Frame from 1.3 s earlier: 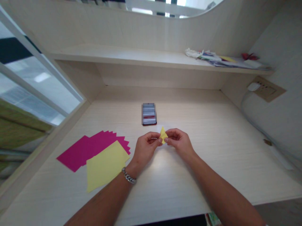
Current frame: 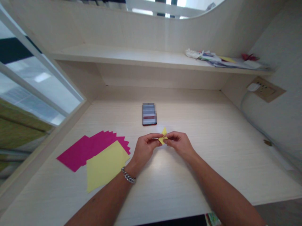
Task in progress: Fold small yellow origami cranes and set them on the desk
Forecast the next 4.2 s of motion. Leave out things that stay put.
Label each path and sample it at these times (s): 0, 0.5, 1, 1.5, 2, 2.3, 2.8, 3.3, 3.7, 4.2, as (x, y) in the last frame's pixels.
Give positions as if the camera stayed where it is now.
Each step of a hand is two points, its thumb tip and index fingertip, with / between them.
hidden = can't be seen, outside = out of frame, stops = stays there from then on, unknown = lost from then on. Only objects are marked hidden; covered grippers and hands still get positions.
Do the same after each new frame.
left hand: (162, 142)/(163, 136) (160, 137)/(157, 132) (160, 137)/(157, 131) (163, 139)/(160, 134) (162, 138)/(160, 134) (162, 138)/(161, 133) (162, 138)/(160, 135) (161, 141)/(163, 138) (163, 141)/(160, 136) (161, 138)/(157, 131)
right hand: (164, 141)/(164, 139) (160, 148)/(158, 145) (160, 143)/(161, 143) (163, 140)/(168, 137) (165, 138)/(163, 136) (166, 136)/(163, 133) (166, 137)/(166, 131) (168, 136)/(166, 137) (164, 142)/(168, 138) (162, 141)/(165, 136)

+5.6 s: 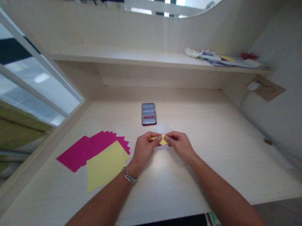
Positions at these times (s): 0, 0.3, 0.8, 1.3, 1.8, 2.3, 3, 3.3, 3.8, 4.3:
small folded yellow origami paper: (163, 141) (164, 141) (163, 141) (164, 145) (165, 145) (164, 144) (160, 136) (162, 132) (164, 143) (164, 146)
left hand: (163, 138)/(162, 137) (164, 139)/(162, 136) (163, 140)/(163, 137) (163, 142)/(164, 141) (163, 143)/(164, 141) (163, 140)/(162, 138) (157, 135)/(156, 131) (162, 139)/(165, 133) (163, 140)/(164, 139) (162, 142)/(163, 141)
right hand: (165, 138)/(164, 139) (165, 139)/(164, 134) (165, 140)/(164, 138) (165, 143)/(164, 140) (165, 141)/(165, 139) (164, 141)/(165, 139) (167, 136)/(165, 133) (165, 135)/(163, 132) (166, 141)/(163, 141) (165, 143)/(164, 140)

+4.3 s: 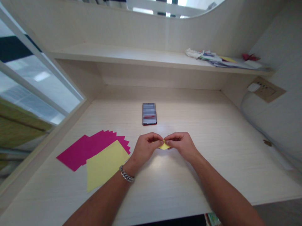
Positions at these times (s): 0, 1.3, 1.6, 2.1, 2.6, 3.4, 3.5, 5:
small folded yellow origami paper: (164, 146) (165, 144) (166, 144) (164, 139) (164, 140) (163, 139) (163, 139) (166, 145)
left hand: (162, 142)/(163, 141) (163, 141)/(160, 137) (164, 143)/(164, 139) (165, 142)/(162, 139) (163, 139)/(163, 137) (163, 139)/(162, 135) (163, 139)/(162, 136) (163, 143)/(164, 142)

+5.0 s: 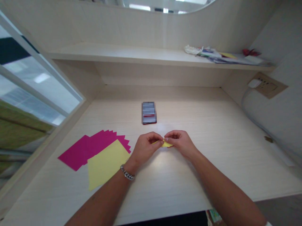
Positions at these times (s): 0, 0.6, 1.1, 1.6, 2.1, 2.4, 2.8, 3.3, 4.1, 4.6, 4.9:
small folded yellow origami paper: (166, 144) (163, 144) (160, 133) (163, 139) (164, 143) (166, 143) (164, 142) (164, 143) (163, 142) (165, 138) (162, 133)
left hand: (163, 142)/(164, 140) (163, 141)/(160, 136) (159, 134)/(157, 130) (160, 137)/(160, 131) (164, 141)/(163, 140) (163, 140)/(163, 140) (164, 141)/(164, 138) (163, 140)/(163, 139) (162, 139)/(159, 135) (164, 140)/(164, 136) (161, 135)/(160, 133)
right hand: (165, 140)/(165, 138) (165, 141)/(166, 137) (163, 138)/(160, 133) (165, 137)/(163, 138) (165, 141)/(163, 138) (165, 140)/(163, 139) (165, 140)/(163, 140) (165, 140)/(164, 141) (165, 137)/(165, 139) (168, 134)/(169, 128) (164, 136)/(166, 135)

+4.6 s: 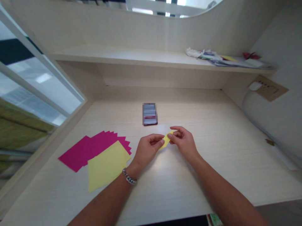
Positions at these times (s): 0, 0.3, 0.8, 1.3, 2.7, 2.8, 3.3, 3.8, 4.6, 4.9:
small folded yellow origami paper: (166, 140) (164, 134) (164, 133) (165, 133) (164, 133) (164, 133) (166, 131) (166, 132) stops
right hand: (169, 135)/(170, 129) (165, 138)/(167, 137) (165, 136)/(167, 135) stops

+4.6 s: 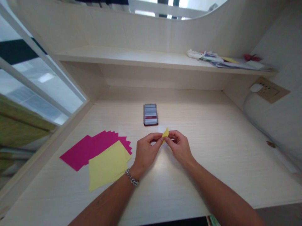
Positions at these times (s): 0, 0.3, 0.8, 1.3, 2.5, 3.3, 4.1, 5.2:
small folded yellow origami paper: (165, 134) (166, 134) (164, 136) (165, 138) (164, 139) (165, 142) (165, 143) (167, 149)
left hand: (163, 139)/(164, 135) (164, 139)/(164, 135) (162, 138)/(162, 137) (164, 139)/(164, 134) (165, 140)/(165, 139) (168, 143)/(168, 141) (168, 142)/(167, 142) (172, 146)/(170, 147)
right hand: (166, 138)/(165, 135) (166, 138)/(166, 135) (165, 139)/(165, 136) (165, 140)/(165, 137) (164, 141)/(165, 142) (167, 142)/(167, 142) (167, 137)/(167, 138) (168, 140)/(170, 140)

